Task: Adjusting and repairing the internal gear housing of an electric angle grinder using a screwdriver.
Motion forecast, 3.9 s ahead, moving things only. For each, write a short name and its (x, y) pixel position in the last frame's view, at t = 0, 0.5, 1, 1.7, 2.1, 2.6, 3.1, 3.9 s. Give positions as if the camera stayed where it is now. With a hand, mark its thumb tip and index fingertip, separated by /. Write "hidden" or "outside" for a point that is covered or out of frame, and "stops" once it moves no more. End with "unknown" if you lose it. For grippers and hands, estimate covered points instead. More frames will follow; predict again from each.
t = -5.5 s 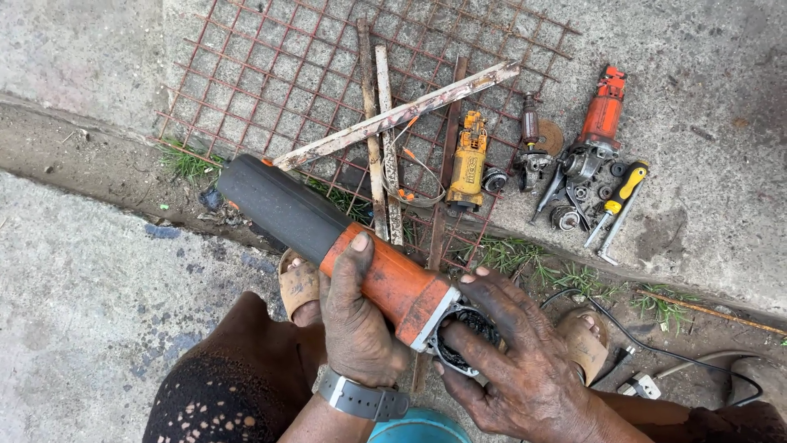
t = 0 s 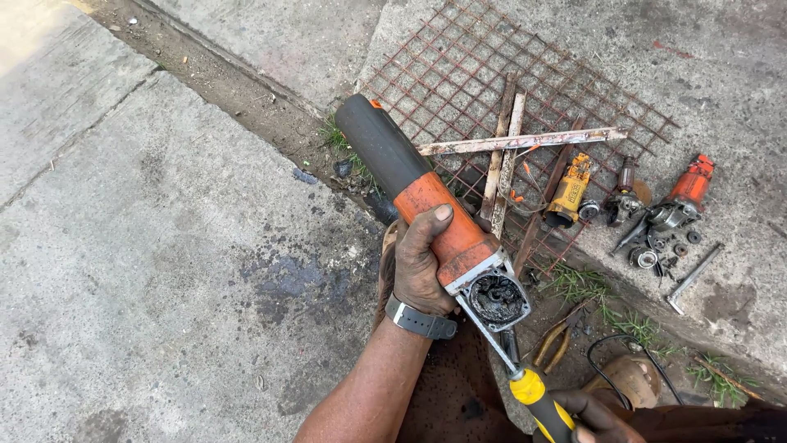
orange and black angle grinder with open gear housing: (430, 209) (432, 206) (429, 206) (426, 202) (424, 204) (418, 209) (422, 206) (465, 127)
yellow and black screwdriver: (526, 385) (518, 385) (528, 373) (541, 362) (540, 363) (541, 364) (549, 359) (562, 254)
left hand: (446, 214)/(442, 207) (450, 212)/(445, 206) (448, 209)/(436, 199) (441, 208)/(437, 205) (435, 211)/(434, 202) (431, 212)/(436, 208) (434, 214)/(440, 210) (488, 127)/(465, 126)
right hand: (576, 426)/(548, 400) (554, 426)/(541, 392) (555, 412)/(546, 372) (552, 395)/(571, 360) (556, 406)/(556, 373) (559, 408)/(567, 355) (574, 403)/(579, 363) (575, 287)/(593, 260)

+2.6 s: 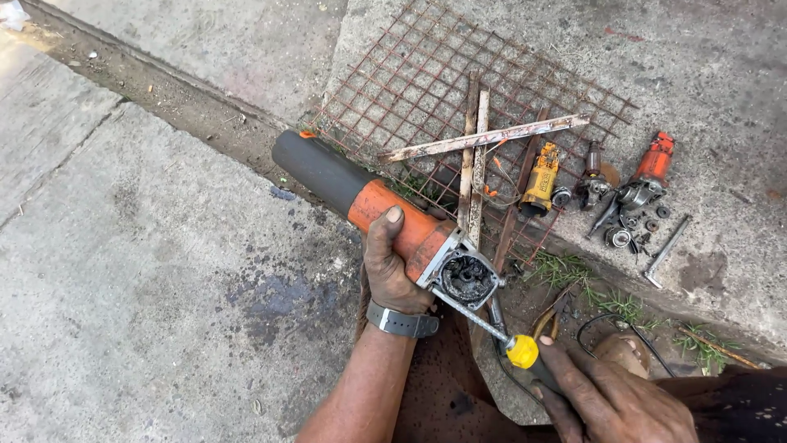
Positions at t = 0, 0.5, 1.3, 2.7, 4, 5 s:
orange and black angle grinder with open gear housing: (386, 214) (389, 211) (426, 129) (430, 149) (454, 165) (451, 166)
yellow and black screwdriver: (521, 351) (530, 345) (534, 241) (536, 249) (498, 237) (503, 222)
left hand: (398, 216)/(404, 211) (401, 217)/(408, 212) (448, 127)/(427, 128) (447, 141)/(425, 143) (476, 160)/(453, 164) (474, 159)/(449, 165)
right hand: (543, 392)/(544, 339) (557, 385)/(557, 345) (550, 272)/(564, 244) (541, 269)/(553, 248) (503, 249)/(508, 218) (503, 227)/(508, 214)

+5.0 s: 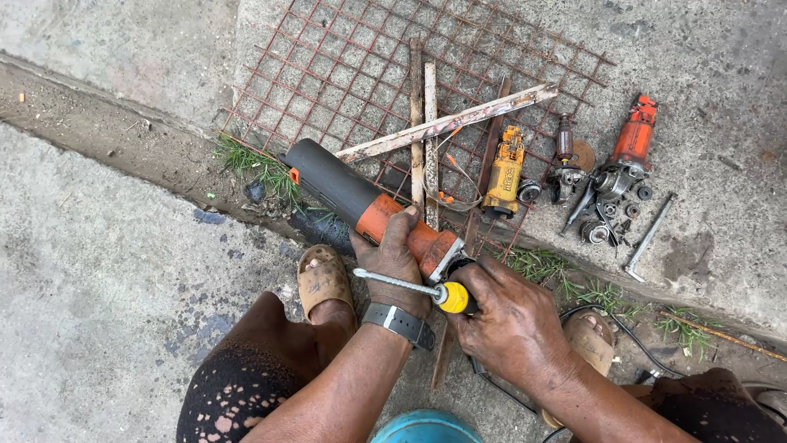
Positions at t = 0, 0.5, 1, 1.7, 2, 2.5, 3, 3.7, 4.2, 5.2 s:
orange and black angle grinder with open gear housing: (379, 218) (363, 214) (359, 226) (392, 204) (379, 186) (377, 173) (386, 180) (386, 188) (378, 193) (381, 199)
yellow and black screwdriver: (451, 297) (626, 200) (559, 227) (643, 195) (541, 311) (514, 326) (519, 330) (530, 323) (524, 305) (523, 305)
left hand: (406, 211)/(379, 211) (385, 203)/(364, 206) (366, 207)/(370, 223) (407, 180)/(401, 199) (396, 167)/(395, 178) (396, 165)/(386, 162) (405, 173)/(387, 163) (409, 184)/(403, 188) (401, 188)/(382, 181) (400, 190)/(384, 187)
right hand: (452, 302)/(457, 287) (581, 211)/(598, 213) (540, 231)/(555, 232) (626, 216)/(625, 206) (560, 363)/(553, 308) (544, 373)/(528, 327) (548, 374)/(533, 331) (549, 362)/(554, 313) (551, 351)/(542, 300) (549, 354)/(537, 301)

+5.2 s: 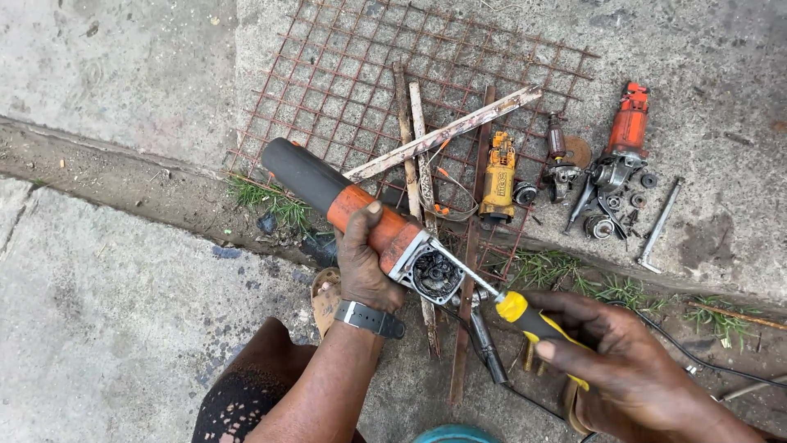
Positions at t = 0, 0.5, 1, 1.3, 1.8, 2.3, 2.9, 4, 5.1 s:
orange and black angle grinder with open gear housing: (362, 218) (360, 214) (355, 212) (354, 213) (357, 216) (359, 216) (363, 219) (396, 234) (400, 236)
yellow and black screwdriver: (512, 306) (514, 296) (517, 290) (517, 286) (520, 285) (524, 285) (529, 285) (503, 274) (503, 276)
left hand: (376, 208)/(366, 206) (376, 208)/(362, 204) (373, 205)/(354, 203) (373, 206)/(354, 204) (373, 207)/(355, 206) (375, 207)/(357, 206) (377, 208)/(358, 206) (436, 221)/(401, 217) (439, 222)/(399, 215)
right hand: (540, 353)/(526, 301) (541, 328)/(546, 304) (541, 314)/(547, 310) (526, 325)/(549, 285) (538, 317)/(554, 287) (527, 320)/(553, 281) (533, 310)/(553, 282) (479, 284)/(488, 276) (478, 287)/(484, 280)

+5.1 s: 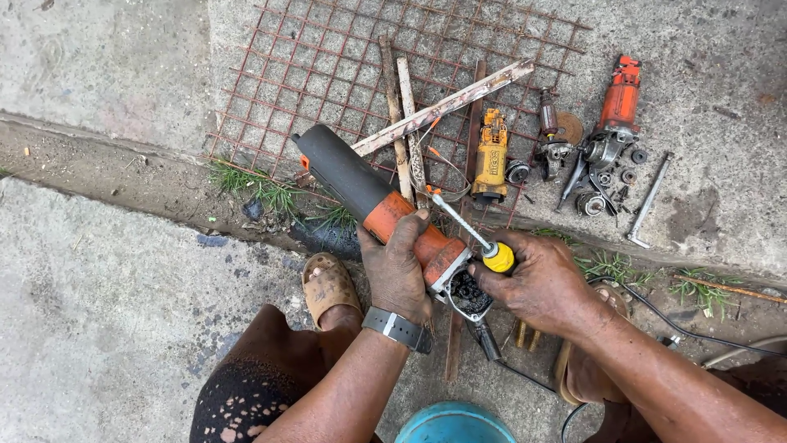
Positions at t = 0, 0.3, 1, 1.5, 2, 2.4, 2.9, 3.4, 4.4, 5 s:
orange and black angle grinder with open gear housing: (391, 219) (390, 218) (387, 220) (354, 227) (365, 236) (356, 196) (299, 185) (314, 182) (321, 167) (337, 163)
yellow and black screwdriver: (497, 256) (501, 252) (498, 257) (605, 229) (559, 209) (627, 135) (467, 307) (454, 313) (463, 303) (472, 300)
left hand: (431, 203)/(389, 197) (430, 203)/(389, 197) (422, 204)/(386, 201) (367, 206)/(361, 224) (366, 217)/(366, 230) (347, 173)/(347, 185) (279, 163)/(295, 182) (289, 160)/(324, 161) (326, 164)/(350, 166) (345, 163)/(370, 165)
right hand: (472, 269)/(478, 260) (477, 270)/(479, 264) (479, 275)/(478, 262) (587, 240)/(600, 231) (553, 216)/(550, 208) (601, 168)/(619, 131) (489, 350)/(476, 306) (477, 348)/(460, 308) (485, 336)/(468, 314) (506, 328)/(480, 289)

